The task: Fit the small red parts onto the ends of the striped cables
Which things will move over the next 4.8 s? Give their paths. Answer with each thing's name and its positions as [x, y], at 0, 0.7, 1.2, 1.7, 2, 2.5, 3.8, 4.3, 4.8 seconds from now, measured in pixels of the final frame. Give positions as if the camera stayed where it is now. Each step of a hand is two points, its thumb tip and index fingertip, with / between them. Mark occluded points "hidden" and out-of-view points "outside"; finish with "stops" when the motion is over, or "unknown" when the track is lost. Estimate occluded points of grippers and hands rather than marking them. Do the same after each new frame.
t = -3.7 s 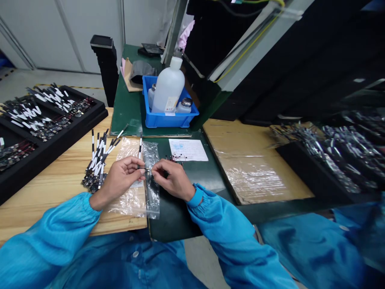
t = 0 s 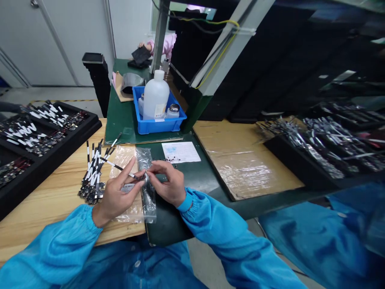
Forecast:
black and white striped cable: [123, 170] [122, 171] [122, 172] [132, 168] [134, 161] [129, 155] hidden hidden hidden
left hand: [143, 185]/[132, 156] [143, 186]/[132, 157] [144, 184]/[133, 157] [139, 173]/[128, 152] [136, 169]/[125, 154] [137, 173]/[135, 163] [60, 195]/[68, 189] [91, 190]/[76, 196] unknown
right hand: [150, 173]/[151, 163] [151, 174]/[152, 164] [150, 173]/[150, 172] [146, 173]/[147, 175] [149, 172]/[150, 175] [145, 176]/[147, 175] [160, 158]/[160, 158] [183, 144]/[180, 144] [176, 164]/[175, 166]

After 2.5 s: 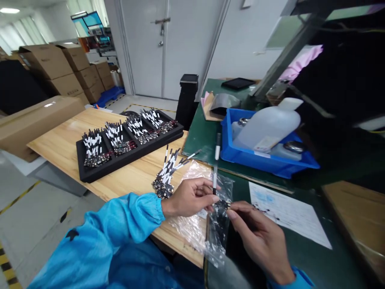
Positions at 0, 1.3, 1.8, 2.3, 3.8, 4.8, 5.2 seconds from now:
black and white striped cable: hidden hidden hidden hidden [208, 180] [214, 187] [217, 188]
left hand: [227, 203]/[219, 190] [151, 180]/[153, 177] [163, 187]/[151, 185] unknown
right hand: [228, 211]/[228, 211] [260, 204]/[257, 203] [311, 206]/[301, 204] [273, 224]/[270, 226] [240, 209]/[239, 211] [229, 212]/[228, 216] [228, 213]/[227, 216]

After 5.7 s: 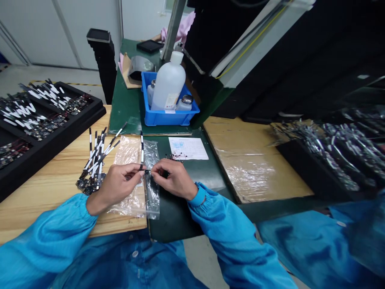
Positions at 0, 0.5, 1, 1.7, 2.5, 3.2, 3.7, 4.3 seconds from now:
black and white striped cable: [143, 155] [139, 153] [138, 154] [118, 168] [115, 173] [141, 153] stops
left hand: [145, 173]/[147, 169] [147, 170]/[145, 166] [145, 175]/[146, 167] [148, 181]/[152, 170] [148, 181]/[151, 173] [145, 169]/[145, 164] [147, 170]/[145, 167] [147, 175]/[149, 168]
right hand: [154, 173]/[153, 176] [153, 172]/[151, 163] [155, 169]/[155, 165] [158, 169]/[159, 159] [157, 172]/[155, 171] stops

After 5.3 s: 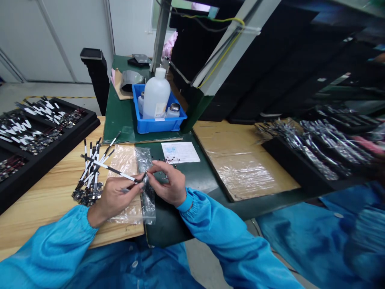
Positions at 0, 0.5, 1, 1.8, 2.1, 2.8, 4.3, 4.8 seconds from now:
black and white striped cable: [115, 171] [116, 172] [111, 151] outside outside hidden hidden hidden
black and white striped cable: hidden hidden hidden hidden hidden [81, 177] [120, 158] [121, 159]
left hand: [141, 185]/[142, 188] [141, 185]/[141, 189] [121, 166]/[124, 156] outside outside [82, 193]/[73, 196] [132, 170]/[129, 171] [133, 170]/[130, 170]
right hand: [151, 173]/[151, 162] [151, 173]/[149, 168] [153, 171]/[156, 157] [153, 173]/[155, 160] [154, 171]/[153, 165] [167, 159]/[169, 153] [182, 161]/[180, 161] [182, 154]/[182, 157]

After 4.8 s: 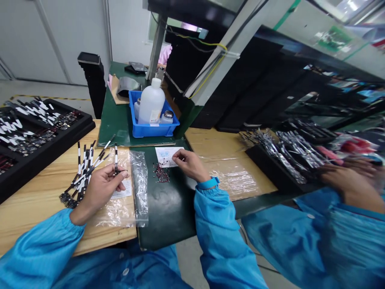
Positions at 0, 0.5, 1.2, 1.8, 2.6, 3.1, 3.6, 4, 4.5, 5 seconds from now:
black and white striped cable: [116, 161] [116, 161] [114, 161] [118, 164] [123, 165] [124, 164] [125, 165] [125, 164] [124, 165] [120, 167]
left hand: [128, 172]/[124, 173] [128, 172]/[124, 172] [125, 171]/[126, 161] [131, 177]/[133, 177] [134, 178]/[134, 178] [134, 179]/[133, 174] [134, 179]/[134, 177] [133, 179]/[132, 170] [134, 179]/[129, 162] [135, 179]/[130, 164]
right hand: [175, 158]/[174, 161] [173, 161]/[170, 158] [151, 172]/[151, 162] [143, 178]/[143, 170] [138, 179]/[137, 180] [138, 180]/[138, 183] [138, 181]/[137, 183] [138, 181]/[137, 183] [138, 180]/[137, 182] [141, 176]/[138, 170]

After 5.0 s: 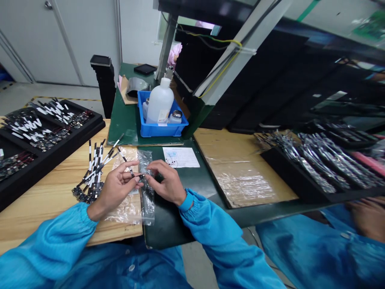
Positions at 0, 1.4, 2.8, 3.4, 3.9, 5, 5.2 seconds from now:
black and white striped cable: [128, 165] [118, 172] [136, 164] [36, 161] outside hidden hidden
black and white striped cable: hidden hidden hidden hidden hidden [75, 161] [82, 156]
left hand: [142, 177]/[138, 163] [141, 187]/[143, 165] [138, 180]/[135, 173] [48, 176]/[43, 173] outside [82, 181]/[79, 178] [94, 166]/[90, 163]
right hand: [148, 175]/[146, 170] [150, 175]/[150, 166] [146, 180]/[148, 179] [151, 175]/[152, 172] [153, 171]/[152, 169] [181, 158]/[177, 159] [174, 159]/[175, 160]

